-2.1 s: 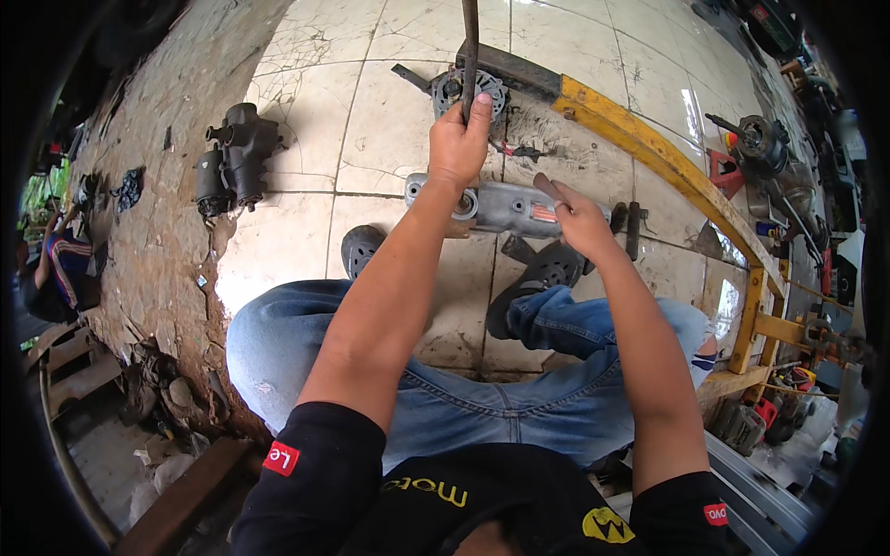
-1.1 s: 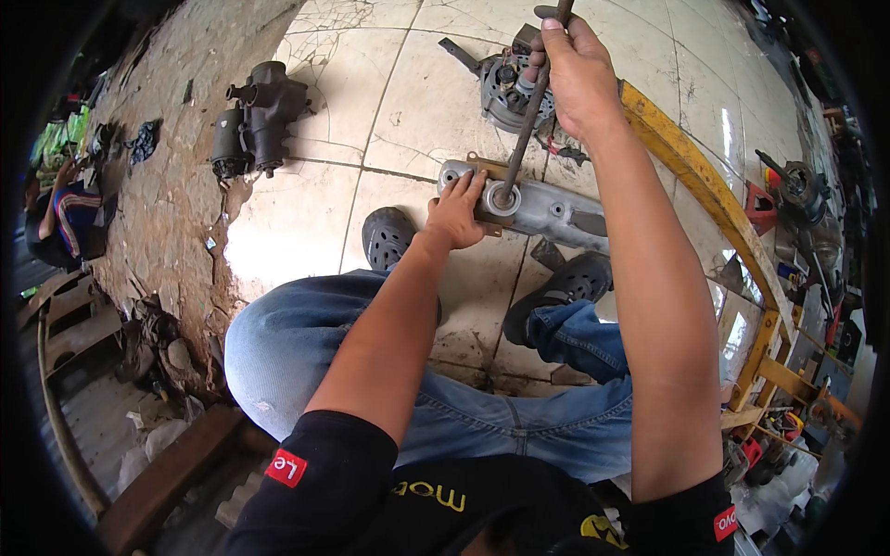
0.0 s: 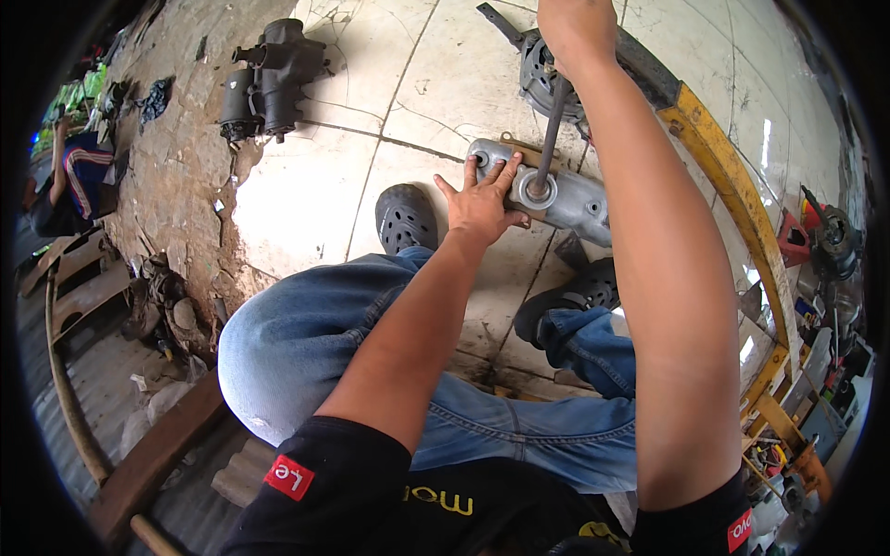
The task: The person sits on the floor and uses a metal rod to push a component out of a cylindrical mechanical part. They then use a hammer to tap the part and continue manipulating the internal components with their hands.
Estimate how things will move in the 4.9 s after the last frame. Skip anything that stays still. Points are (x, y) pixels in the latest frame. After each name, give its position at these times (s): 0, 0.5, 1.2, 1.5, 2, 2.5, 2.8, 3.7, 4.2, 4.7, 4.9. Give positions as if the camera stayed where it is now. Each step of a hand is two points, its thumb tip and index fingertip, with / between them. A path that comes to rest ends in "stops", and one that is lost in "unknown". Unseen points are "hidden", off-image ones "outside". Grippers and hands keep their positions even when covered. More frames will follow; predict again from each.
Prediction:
long bent metal rod: (560, 92) (548, 126) (569, 79) (576, 76) (576, 76) (576, 76) (576, 76) (558, 120) (541, 129) (552, 135) (547, 128)
long-handled wire brush: (656, 278) (656, 278) (656, 278) (656, 278) (656, 278) (668, 264) (684, 285) (526, 283) (526, 225) (551, 206) (528, 252)
right hand: outside outside outside (680, 179)/(678, 179) (652, 281)/(658, 283) (638, 276)/(646, 284) (668, 307)/(672, 301) (540, 293)/(573, 259) (549, 261)/(586, 226) (533, 241)/(578, 209) (518, 254)/(565, 231)

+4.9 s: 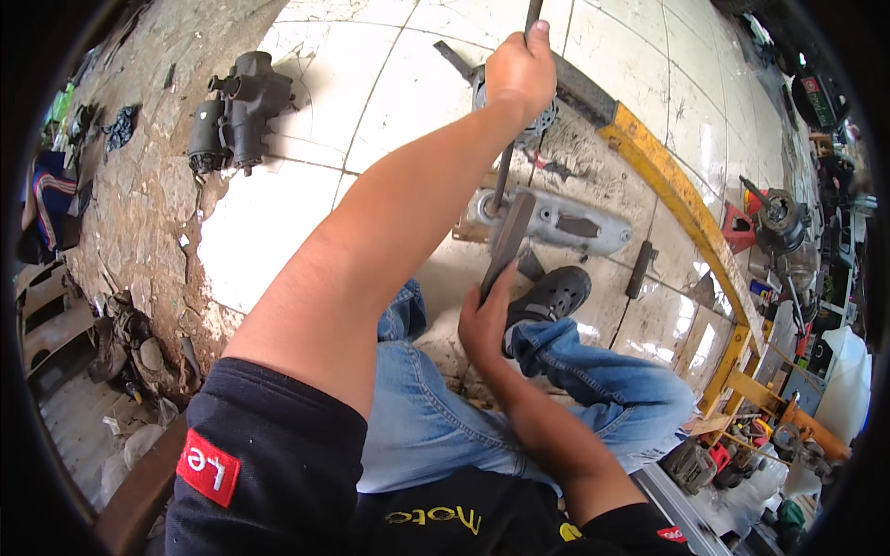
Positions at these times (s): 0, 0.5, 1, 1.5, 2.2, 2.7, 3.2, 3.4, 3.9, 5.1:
long bent metal rod: (508, 153) (512, 160) (503, 159) (505, 170) (501, 168) (504, 157) (510, 156) (503, 173) (504, 166) (528, 26)
long-handled wire brush: (508, 247) (526, 213) (526, 255) (524, 211) (517, 262) (498, 232) (492, 221) (520, 256) (493, 228) (526, 236)
right hand: (481, 270)/(523, 244) (491, 258)/(533, 236) (497, 296)/(526, 277) (486, 258)/(511, 246) (533, 312)/(548, 284) (540, 267)/(534, 234) (518, 257)/(518, 223) (569, 286)/(565, 257) (510, 261)/(517, 228) (568, 259)/(564, 230)

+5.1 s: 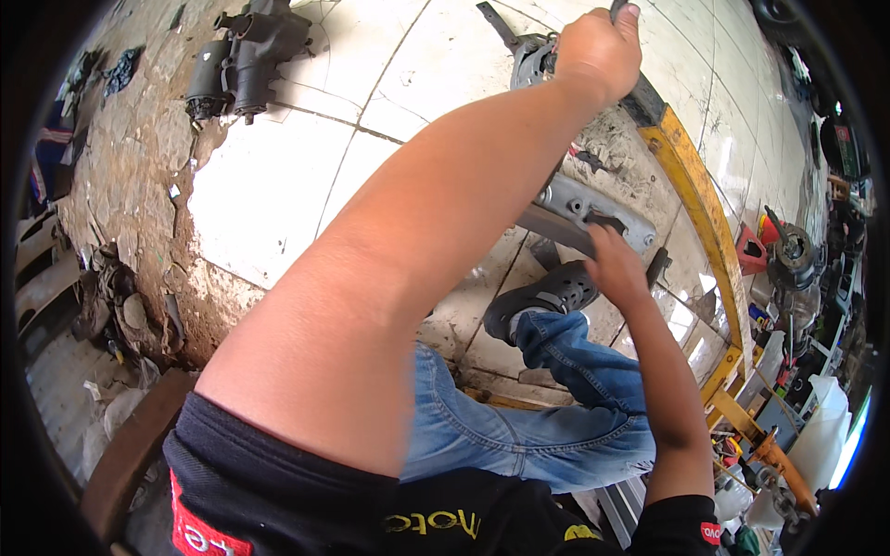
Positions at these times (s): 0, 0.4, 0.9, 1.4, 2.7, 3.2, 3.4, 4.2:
long bent metal rod: (617, 8) (560, 149) (558, 126) (555, 117) (690, 134) (651, 71) (656, 82) (644, 77)
silver metal valve cover: (570, 200) (570, 200) (570, 200) (570, 200) (585, 272) (623, 269) stops
long-handled wire brush: (559, 231) (537, 216) (516, 201) (528, 212) (566, 216) (603, 194) (553, 184) (517, 198)
left hand: (626, 9)/(610, 34) (626, 5)/(609, 28) (626, 1)/(604, 27) (613, 2)/(594, 25) (716, 172)/(665, 147) (696, 111)/(645, 96) (695, 120)/(644, 104) (690, 110)/(637, 97)
right hand: (591, 259)/(592, 228) (569, 250)/(567, 217) (556, 236)/(553, 203) (572, 245)/(571, 214) (577, 233)/(572, 198) (620, 235)/(617, 198) (557, 206)/(545, 172) (512, 221)/(527, 179)

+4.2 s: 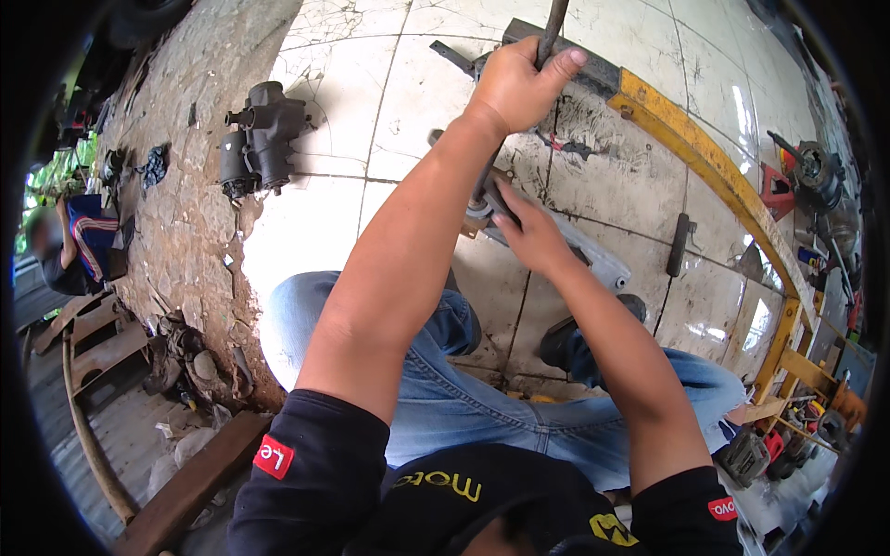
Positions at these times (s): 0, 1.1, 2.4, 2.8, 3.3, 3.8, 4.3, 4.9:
long bent metal rod: (544, 53) (504, 35) (470, 146) (465, 143) (470, 147) (470, 153) (462, 135) (461, 132)
silver metal valve cover: (553, 234) (532, 233) (540, 201) stops
long-handled wire brush: (501, 203) (510, 231) (498, 224) (493, 224) (503, 184) (491, 224) (577, 266) (650, 270)
left hand: (589, 59)/(555, 73) (542, 25)/(517, 57) outside/(459, 21) (441, 1)/(447, 22) (445, 8)/(462, 40) (446, 9)/(465, 44) (440, 9)/(457, 43) (440, 10)/(456, 41)
right hand: (503, 224)/(505, 183) (518, 275)/(536, 235) (477, 258)/(498, 249) (482, 258)/(504, 245) (496, 235)/(518, 223) (493, 258)/(516, 239) (610, 282)/(606, 262) (608, 235)/(608, 216)

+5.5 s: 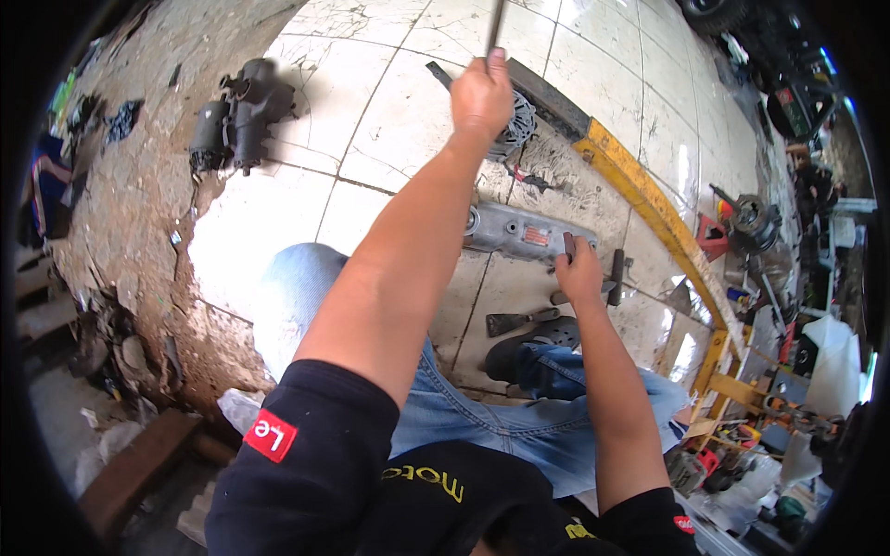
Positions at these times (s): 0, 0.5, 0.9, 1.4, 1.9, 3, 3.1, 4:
long bent metal rod: (491, 53) (507, 68) (467, 109) (451, 134) (458, 124) (458, 129) (459, 130) (431, 131)
silver metal valve cover: (509, 232) (509, 237) (508, 238) (515, 231) (520, 221) stops
dark strip of sandpaper: (569, 245) (563, 221) (543, 234) (509, 232) (470, 219) (466, 214) (464, 220) (471, 213)
left hand: (499, 49)/(492, 77) (513, 65)/(509, 93) (465, 94)/(470, 134) (453, 137)/(463, 173) (462, 128)/(472, 164) (466, 132)/(470, 166) (466, 132)/(471, 165) (429, 132)/(457, 160)
right hand: (564, 255)/(572, 242) (559, 224)/(561, 216) (537, 225)/(533, 228) (507, 237)/(505, 224) (480, 247)/(463, 218) (484, 245)/(464, 219) (482, 247)/(463, 219) (483, 251)/(469, 214)

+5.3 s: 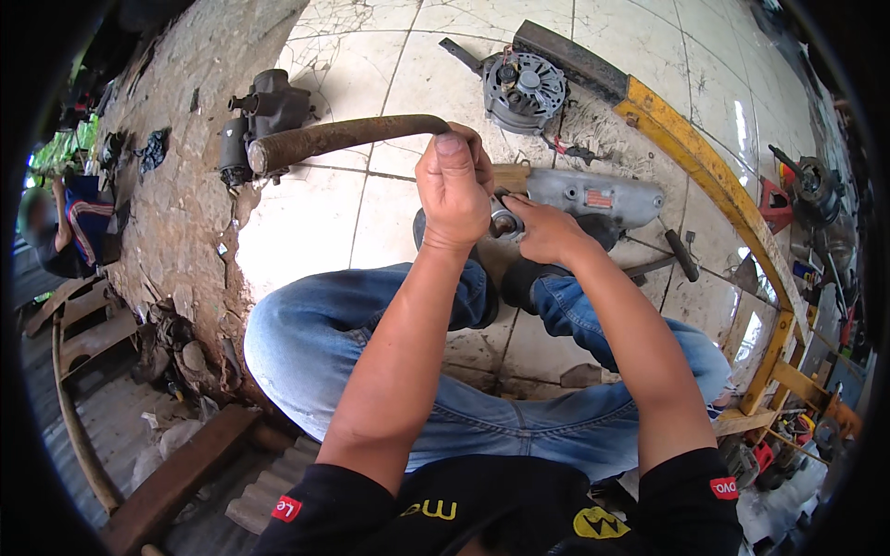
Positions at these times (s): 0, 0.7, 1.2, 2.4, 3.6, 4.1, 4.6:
long bent metal rod: (438, 126) (439, 125) (444, 123) (456, 168) (497, 70) (547, 58) (397, 69)
silver metal valve cover: (559, 193) (567, 190) (571, 187) (579, 197) (589, 201) (589, 194) (574, 184)
dark strip of sandpaper: (503, 197) (495, 198) hidden (505, 225) (588, 172) (590, 188) (519, 166)
left hand: (438, 129)/(472, 156) (443, 131)/(472, 156) (445, 132)/(475, 156) (489, 175)/(491, 178) (533, 104)/(503, 138) (567, 97)/(542, 124) (441, 61)/(433, 107)
right hand: (528, 234)/(508, 195) (522, 223)/(500, 204) (527, 230)/(491, 220) (517, 236)/(484, 218) (598, 197)/(585, 177) (599, 210)/(585, 189) (523, 194)/(529, 159)

